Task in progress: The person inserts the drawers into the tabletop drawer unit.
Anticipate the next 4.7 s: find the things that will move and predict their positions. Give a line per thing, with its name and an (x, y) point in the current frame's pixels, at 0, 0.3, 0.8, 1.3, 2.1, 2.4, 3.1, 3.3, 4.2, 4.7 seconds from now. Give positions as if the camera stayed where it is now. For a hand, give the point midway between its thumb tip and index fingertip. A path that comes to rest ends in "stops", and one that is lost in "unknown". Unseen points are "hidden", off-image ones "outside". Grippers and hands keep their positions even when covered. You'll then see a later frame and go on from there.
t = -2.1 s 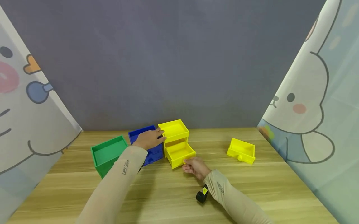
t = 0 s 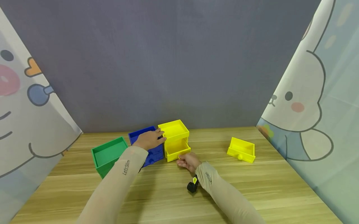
right hand: (177, 160) (177, 160) (177, 160) (178, 158) (177, 158) (177, 158) (176, 155) (176, 154) (175, 153) (181, 154)

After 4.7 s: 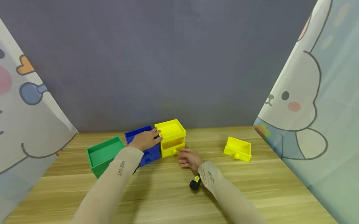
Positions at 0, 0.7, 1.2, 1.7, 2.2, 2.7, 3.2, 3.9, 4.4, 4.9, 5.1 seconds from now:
right hand: (178, 153) (207, 156) (228, 158) (238, 159) (237, 159) (237, 161) (237, 162) (235, 160) stops

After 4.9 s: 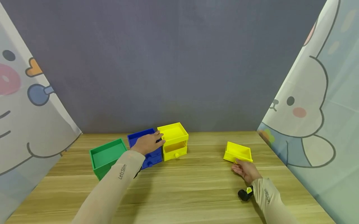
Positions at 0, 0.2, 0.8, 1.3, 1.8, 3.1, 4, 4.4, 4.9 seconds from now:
yellow plastic drawer: (238, 153) (238, 153) (234, 150) (223, 150) (213, 151) (200, 155) (191, 159) (189, 159) (187, 156)
right hand: (236, 164) (236, 163) (233, 162) (222, 163) (213, 164) (202, 172) (194, 175) (191, 174) (189, 172)

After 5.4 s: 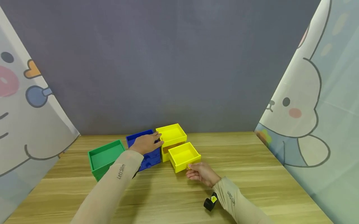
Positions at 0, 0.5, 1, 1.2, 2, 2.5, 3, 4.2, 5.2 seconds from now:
yellow plastic drawer: (185, 157) (184, 156) (182, 155) (181, 155) (179, 154) (178, 154) (178, 153) (177, 151) (176, 150)
right hand: (186, 171) (185, 171) (183, 169) (182, 169) (179, 169) (178, 169) (178, 167) (176, 163) (174, 160)

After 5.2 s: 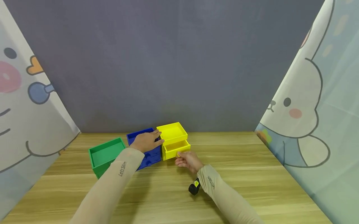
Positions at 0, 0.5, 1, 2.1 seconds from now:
right hand: (175, 158) (174, 155) (173, 152) (173, 151)

